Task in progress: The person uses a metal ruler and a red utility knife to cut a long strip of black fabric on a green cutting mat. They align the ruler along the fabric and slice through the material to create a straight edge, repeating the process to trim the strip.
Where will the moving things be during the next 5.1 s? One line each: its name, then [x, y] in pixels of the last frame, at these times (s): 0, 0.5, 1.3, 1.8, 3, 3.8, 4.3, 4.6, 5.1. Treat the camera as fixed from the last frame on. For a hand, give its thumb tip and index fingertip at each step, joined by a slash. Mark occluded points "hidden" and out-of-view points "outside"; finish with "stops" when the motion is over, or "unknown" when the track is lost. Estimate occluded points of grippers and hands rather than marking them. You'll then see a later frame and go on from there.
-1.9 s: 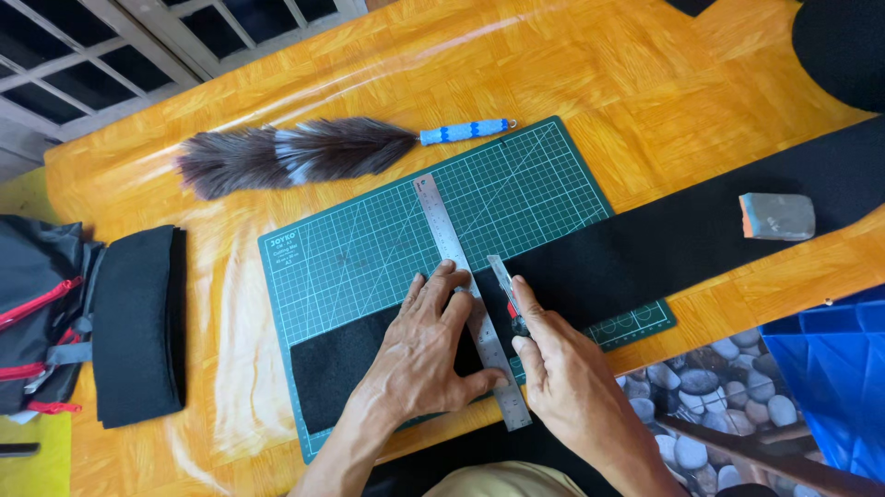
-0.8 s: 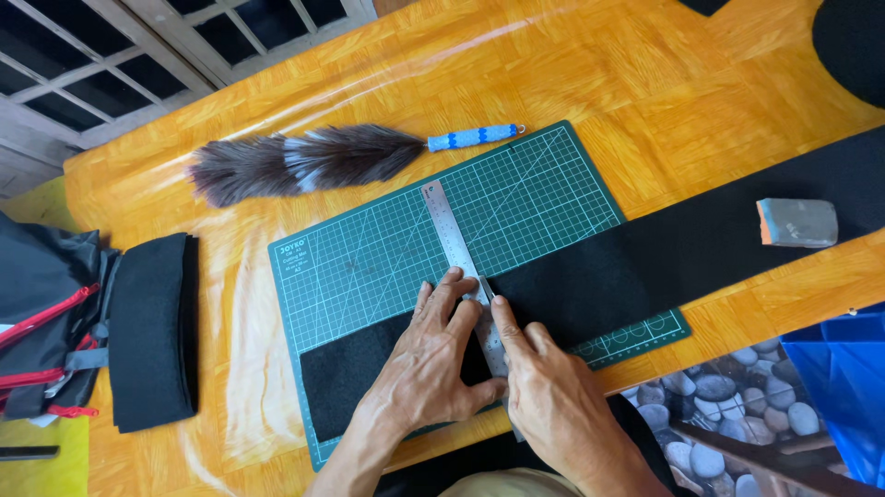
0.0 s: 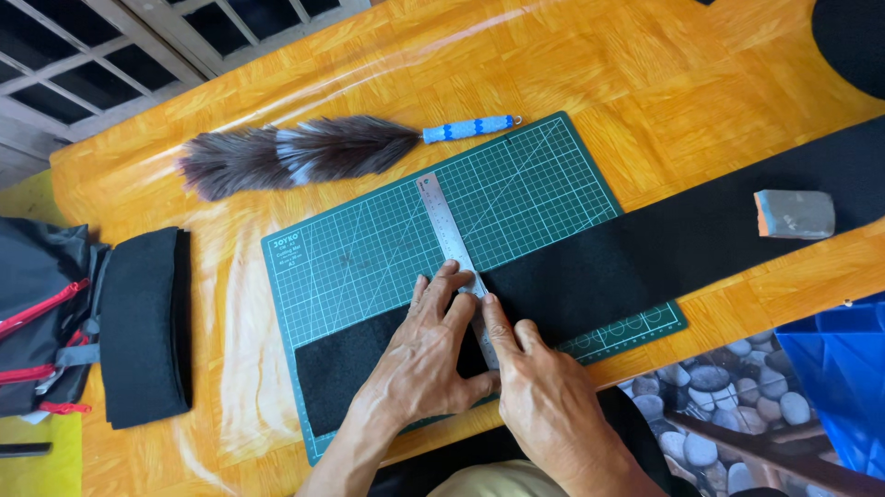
red utility knife: [484, 290] [490, 304] [495, 319] [508, 350] [560, 327] [537, 296] [535, 296] [518, 310] [494, 316]
right hand: [513, 370]/[489, 298] [521, 389]/[496, 315] [524, 398]/[502, 323] [544, 436]/[513, 353] [525, 381]/[576, 293] [505, 350]/[551, 267] [503, 349]/[549, 266] [515, 348]/[517, 276] [505, 362]/[493, 290]

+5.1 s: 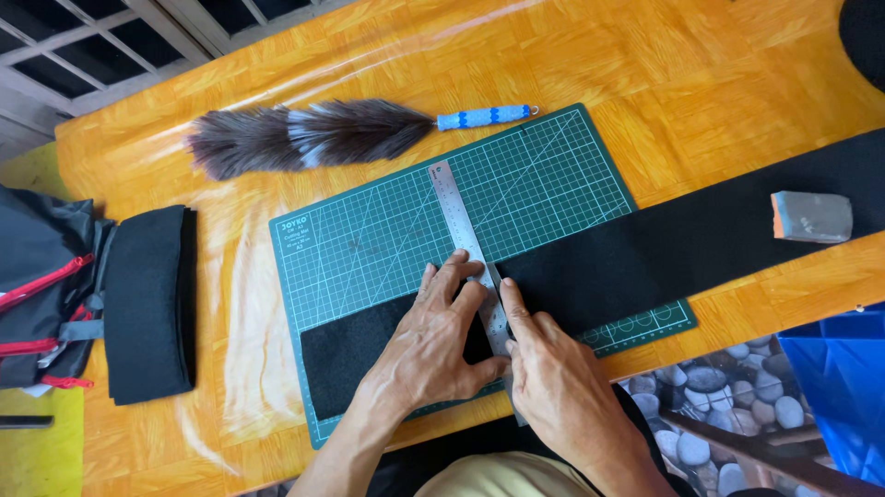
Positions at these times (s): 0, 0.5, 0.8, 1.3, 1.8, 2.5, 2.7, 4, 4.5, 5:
red utility knife: [505, 306] [501, 301] [505, 313] [514, 335] [524, 355] [582, 388] [603, 337] [533, 300] [519, 313] [504, 314]
right hand: [514, 353]/[505, 280] [527, 378]/[507, 306] [542, 401]/[513, 317] [547, 419]/[524, 338] [558, 442]/[532, 361] [581, 439]/[589, 351] [578, 372]/[600, 316] [535, 333]/[537, 266] [517, 337]/[515, 277] [504, 336]/[501, 280]

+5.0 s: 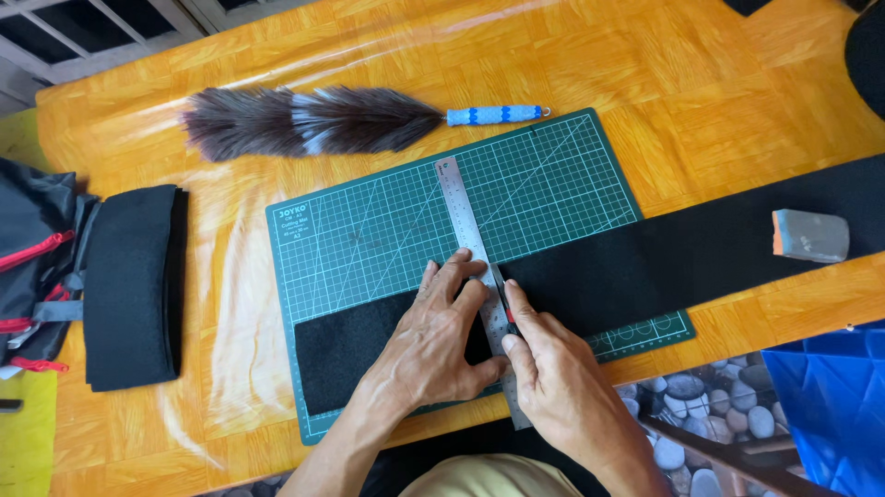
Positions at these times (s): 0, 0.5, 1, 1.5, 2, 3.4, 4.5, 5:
red utility knife: [509, 316] [498, 305] [504, 301] [511, 320] [518, 340] [519, 351] [523, 359] [525, 362]
right hand: [509, 338]/[507, 281] [502, 346]/[499, 282] [509, 368]/[506, 302] [522, 389]/[516, 323] [527, 414]/[522, 341] [528, 430]/[525, 355] [528, 438]/[528, 364] [531, 444]/[530, 369]

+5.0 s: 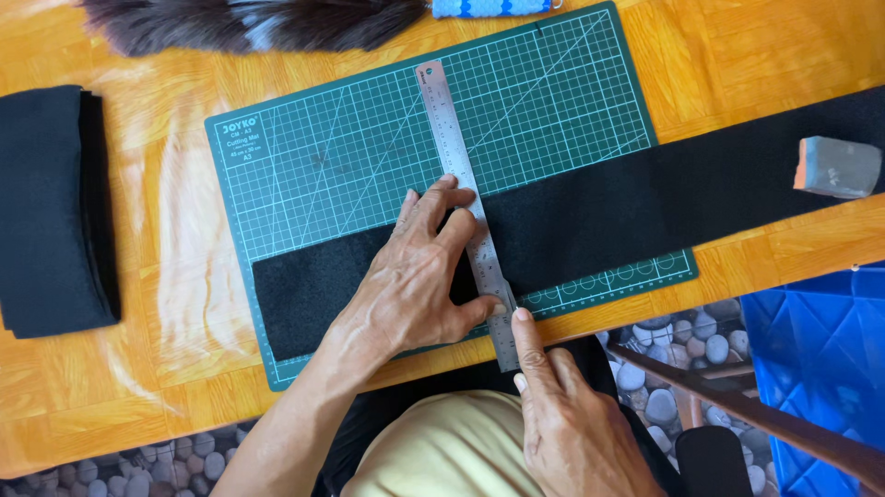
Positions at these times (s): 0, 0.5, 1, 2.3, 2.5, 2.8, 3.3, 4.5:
red utility knife: [514, 305] [514, 309] [517, 313] [582, 359] [587, 358] [580, 348] [586, 339] [576, 365]
right hand: [517, 389]/[520, 312] [517, 390]/[520, 317] [521, 395]/[524, 322] [572, 397]/[563, 340] [580, 398]/[562, 338] [572, 384]/[554, 326] [580, 378]/[593, 303] [581, 401]/[567, 333]

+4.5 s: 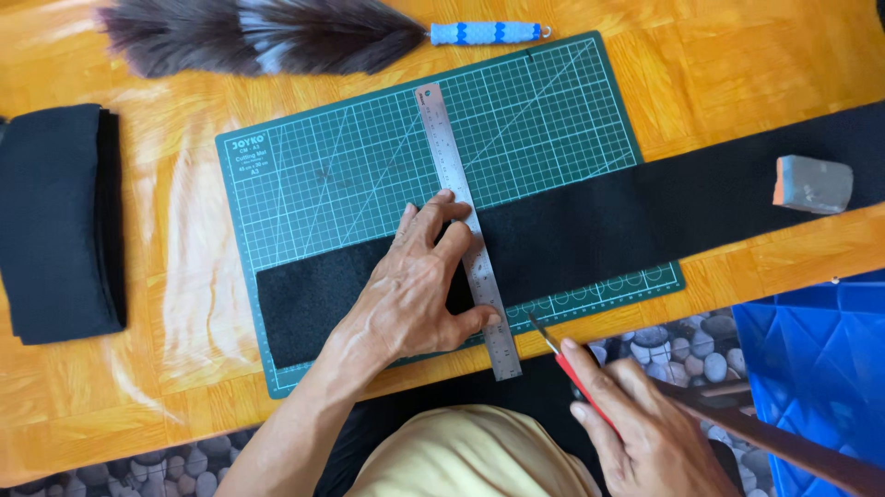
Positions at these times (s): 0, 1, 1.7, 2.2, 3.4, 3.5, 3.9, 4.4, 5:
red utility knife: [571, 371] [542, 285] [543, 279] [510, 271] [545, 316] [544, 317] [544, 321] stops
left hand: [491, 324]/[472, 253] [498, 319]/[483, 243] [491, 321]/[478, 247] [486, 326]/[472, 252] [502, 316]/[487, 243] [504, 315]/[486, 243] [504, 315]/[487, 241] [502, 313]/[483, 237] [493, 311]/[480, 235]
right hand: [577, 407]/[562, 340] [503, 326]/[550, 245] [514, 316]/[553, 236] [507, 303]/[510, 234] [531, 364]/[555, 276] [528, 364]/[554, 276] [526, 366]/[554, 278] [524, 365]/[554, 276] [523, 354]/[555, 281]

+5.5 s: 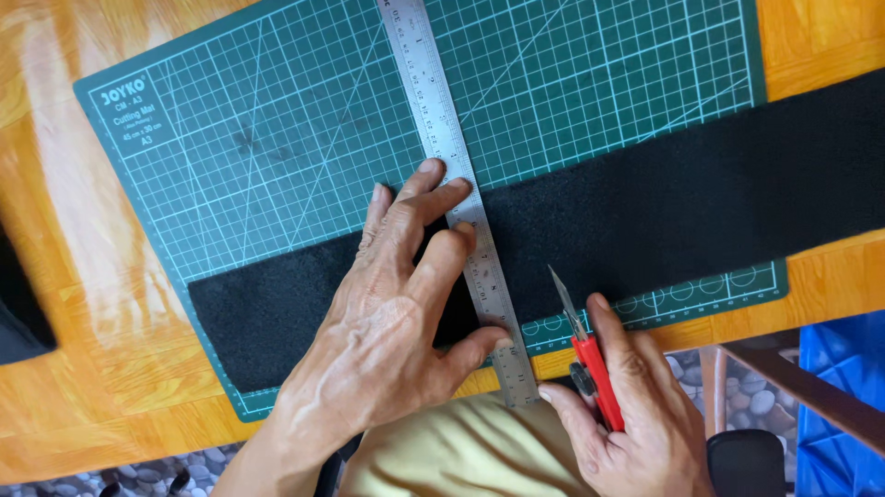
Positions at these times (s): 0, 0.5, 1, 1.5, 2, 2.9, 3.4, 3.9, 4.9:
red utility knife: [590, 360] [593, 363] [592, 365] [589, 377] [592, 376] [570, 332] [572, 319] [572, 324] [584, 354]
left hand: [503, 342]/[472, 251] [504, 331]/[474, 240] [505, 330]/[479, 238] [507, 332]/[479, 237] [507, 331]/[477, 240] [503, 341]/[482, 239] [510, 358]/[491, 244] [514, 362]/[496, 258] [507, 343]/[488, 243]
right hand: [543, 386]/[597, 299] [540, 385]/[601, 299] [539, 386]/[602, 300] [541, 411]/[588, 307] [538, 401]/[592, 307] [565, 354]/[570, 283] [562, 344]/[577, 266] [566, 346]/[579, 269] [536, 394]/[589, 296]

